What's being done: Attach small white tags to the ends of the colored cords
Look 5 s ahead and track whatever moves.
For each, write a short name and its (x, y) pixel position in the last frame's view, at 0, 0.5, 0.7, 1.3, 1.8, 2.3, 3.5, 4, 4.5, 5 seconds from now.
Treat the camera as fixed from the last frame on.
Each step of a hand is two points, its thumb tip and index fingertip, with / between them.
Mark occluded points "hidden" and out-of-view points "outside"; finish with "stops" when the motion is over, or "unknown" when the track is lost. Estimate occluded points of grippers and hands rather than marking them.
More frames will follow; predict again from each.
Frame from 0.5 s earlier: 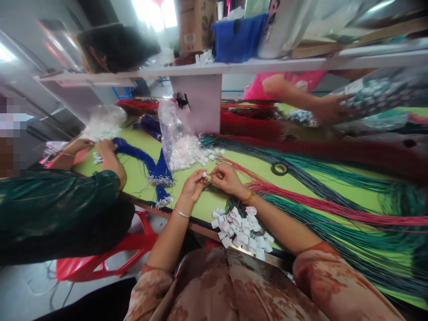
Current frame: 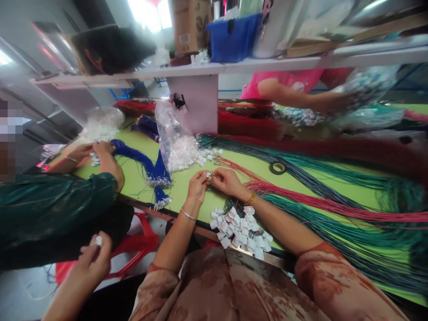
right hand: (213, 178)/(215, 182) (222, 174)/(224, 176) (224, 174)/(225, 177) (215, 175)/(216, 178) (218, 178)/(219, 180) (217, 178)/(219, 181) (227, 166)/(227, 168) (233, 162)/(233, 164) (233, 154)/(232, 156) (219, 171)/(223, 175)

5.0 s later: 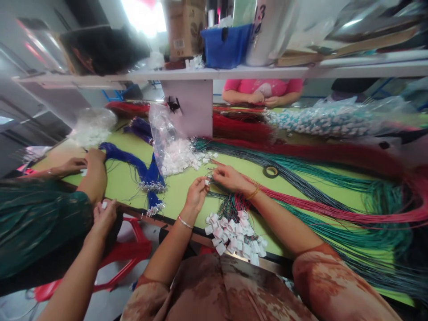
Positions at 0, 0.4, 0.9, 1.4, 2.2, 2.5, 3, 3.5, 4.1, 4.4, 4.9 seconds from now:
small white tag: hidden hidden hidden hidden (193, 169) (205, 179) (207, 181) (208, 184) (209, 179) stops
left hand: (207, 180)/(206, 180) (208, 181)/(208, 180) (211, 182)/(209, 181) (219, 187)/(219, 186) (199, 172)/(194, 172) (205, 176)/(204, 176) (207, 181)/(206, 179) (210, 185)/(210, 183) (210, 177)/(208, 176) stops
right hand: (214, 176)/(218, 180) (213, 181)/(218, 186) (213, 184)/(218, 188) (211, 193)/(211, 195) (211, 183)/(211, 185) (212, 180)/(215, 185) (212, 182)/(216, 187) (211, 185)/(215, 190) (222, 176)/(223, 179) (215, 176)/(216, 178) (218, 181)/(220, 185)

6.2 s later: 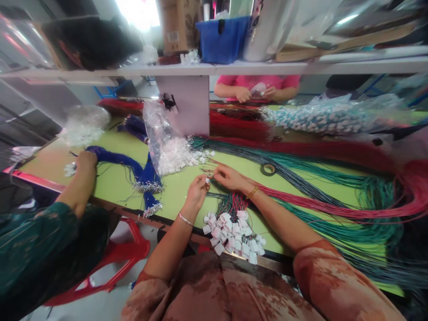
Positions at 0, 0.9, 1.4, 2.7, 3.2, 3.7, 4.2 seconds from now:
small white tag: hidden hidden hidden (186, 169) (203, 176) (206, 182) (203, 180)
left hand: (207, 178)/(206, 178) (211, 179)/(209, 179) (215, 182)/(215, 181) (191, 170)/(189, 166) (204, 173)/(203, 172) (207, 179)/(204, 179) (203, 178)/(201, 178)
right hand: (215, 176)/(217, 178) (212, 179)/(217, 183) (217, 175)/(220, 181) (205, 181)/(207, 183) (209, 179)/(214, 184) (208, 182)/(213, 187) (218, 178)/(218, 181)

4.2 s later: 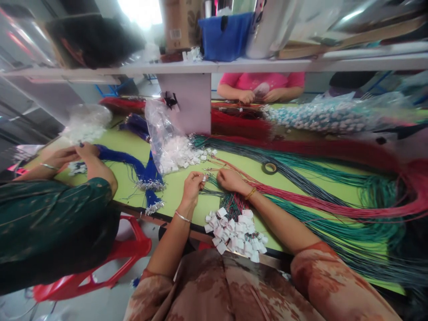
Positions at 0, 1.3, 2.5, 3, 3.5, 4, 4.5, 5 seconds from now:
left hand: (205, 176)/(202, 176) (211, 178)/(208, 178) (210, 179)/(208, 179) (210, 179)/(208, 179) (211, 178)/(209, 178) (213, 178)/(212, 175) (211, 178)/(209, 177) (213, 179)/(210, 179)
right hand: (219, 176)/(219, 179) (212, 182)/(217, 187) (217, 150)/(216, 151) (212, 152)/(214, 155) (224, 158)/(225, 159) (218, 178)/(219, 179) (219, 180)/(219, 181) (217, 183)/(218, 185)

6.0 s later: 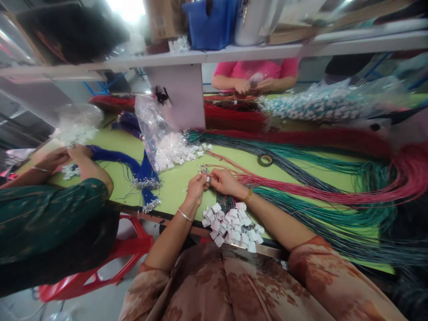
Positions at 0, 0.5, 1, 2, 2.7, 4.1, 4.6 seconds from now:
small white tag: (208, 179) hidden hidden (210, 199) stops
left hand: (210, 174)/(210, 175) (247, 222)/(252, 211) (185, 164)/(186, 161) (202, 172)/(200, 171) (201, 172)/(199, 172) stops
right hand: (212, 178)/(216, 182) (205, 186)/(207, 186) (208, 182)/(207, 183) (205, 174)/(211, 180) (207, 176)/(210, 179) (211, 173)/(212, 175) (210, 170)/(211, 172)

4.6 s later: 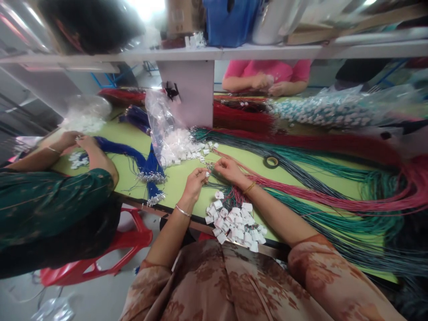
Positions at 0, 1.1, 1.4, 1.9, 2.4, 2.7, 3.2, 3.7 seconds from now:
right hand: (216, 167)/(217, 169) (214, 176)/(217, 180) (213, 171)/(213, 171) (213, 165)/(214, 167) (218, 176)/(218, 177) (216, 178)/(218, 180) stops

